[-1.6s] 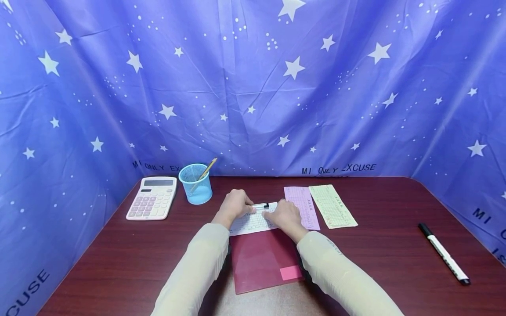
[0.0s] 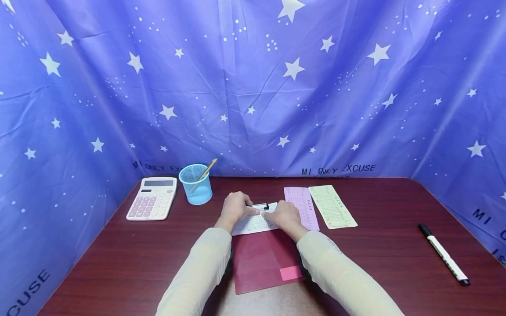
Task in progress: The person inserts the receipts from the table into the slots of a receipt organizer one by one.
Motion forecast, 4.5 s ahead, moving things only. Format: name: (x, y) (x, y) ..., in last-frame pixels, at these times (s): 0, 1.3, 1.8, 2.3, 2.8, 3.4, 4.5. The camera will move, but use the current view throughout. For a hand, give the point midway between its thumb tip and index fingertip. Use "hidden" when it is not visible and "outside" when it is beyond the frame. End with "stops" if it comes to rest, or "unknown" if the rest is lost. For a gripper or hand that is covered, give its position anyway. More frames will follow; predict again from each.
pale yellow receipt: (333, 206) (330, 206) (333, 208) (341, 206) (343, 206) (341, 198) (318, 196)
right hand: (275, 215) (350, 220) (355, 220) (360, 221) (366, 217) (365, 204) (345, 194)

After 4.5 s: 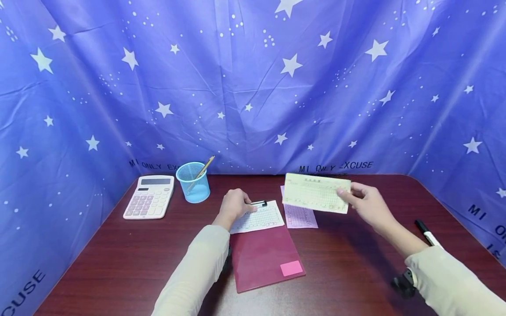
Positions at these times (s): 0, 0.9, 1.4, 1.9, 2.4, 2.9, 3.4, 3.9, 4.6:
pale yellow receipt: (316, 193) (263, 227) (259, 227) (258, 226) (257, 225) (257, 224) (256, 221) stops
right hand: (343, 192) (283, 217) (281, 223) (281, 223) (278, 222) (277, 221) (277, 219) (275, 218) (279, 219)

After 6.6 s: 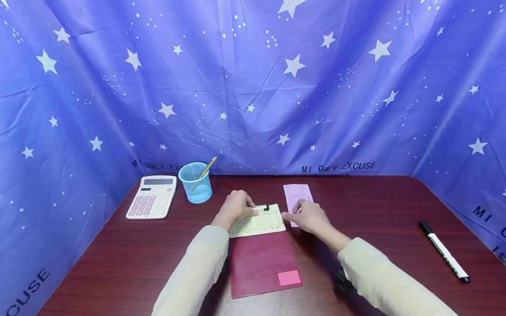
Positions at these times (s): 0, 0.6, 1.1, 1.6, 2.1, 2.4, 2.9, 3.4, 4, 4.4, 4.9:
dark red clipboard: (262, 248) (263, 248) (263, 249) (263, 249) (263, 249) (263, 249) (263, 249) (263, 249) (263, 249) (264, 259) (262, 253)
pink receipt: (299, 197) (306, 205) (309, 207) (309, 206) (311, 204) (310, 204) (307, 199) (319, 196) (276, 217) (274, 234) (259, 232)
right hand: (293, 217) (319, 219) (330, 223) (327, 222) (327, 222) (325, 221) (329, 208) (333, 199) (305, 215) (299, 228) (283, 225)

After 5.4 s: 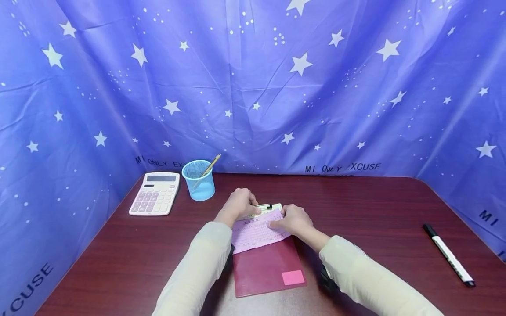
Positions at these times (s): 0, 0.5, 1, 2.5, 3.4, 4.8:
left hand: (262, 211) (262, 211) (262, 211) (262, 212) (262, 212) (247, 227)

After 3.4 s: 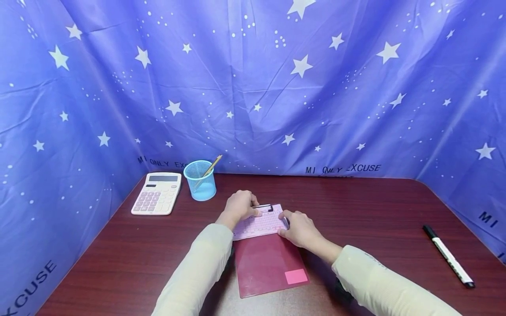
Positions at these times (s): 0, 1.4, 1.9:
dark red clipboard: (266, 248) (267, 248) (279, 245)
pink receipt: (259, 223) (260, 222) (273, 219)
left hand: (263, 212) (248, 227) (259, 226)
right hand: (284, 227) (284, 227) (297, 226)

